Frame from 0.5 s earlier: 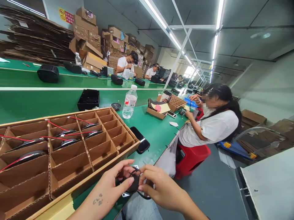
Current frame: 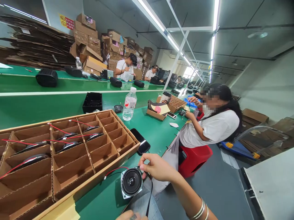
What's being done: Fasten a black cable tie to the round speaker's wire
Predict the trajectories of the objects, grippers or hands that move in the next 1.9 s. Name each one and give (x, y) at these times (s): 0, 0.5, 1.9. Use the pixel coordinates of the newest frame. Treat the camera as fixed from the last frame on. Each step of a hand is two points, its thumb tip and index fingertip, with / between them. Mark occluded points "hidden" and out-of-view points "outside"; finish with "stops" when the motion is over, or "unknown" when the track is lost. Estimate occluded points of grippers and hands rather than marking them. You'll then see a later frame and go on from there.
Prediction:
black cable tie: (151, 191) (141, 163) (136, 162)
right hand: (140, 167)/(141, 168) (147, 167)/(152, 168) (139, 166)/(136, 168)

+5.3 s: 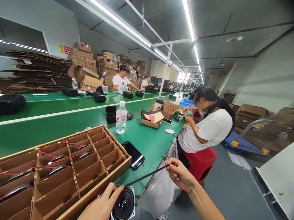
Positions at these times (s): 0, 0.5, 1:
black cable tie: (146, 176) (139, 169) (151, 181)
right hand: (170, 166)/(169, 166) (153, 151)/(150, 152) (177, 175)/(175, 175)

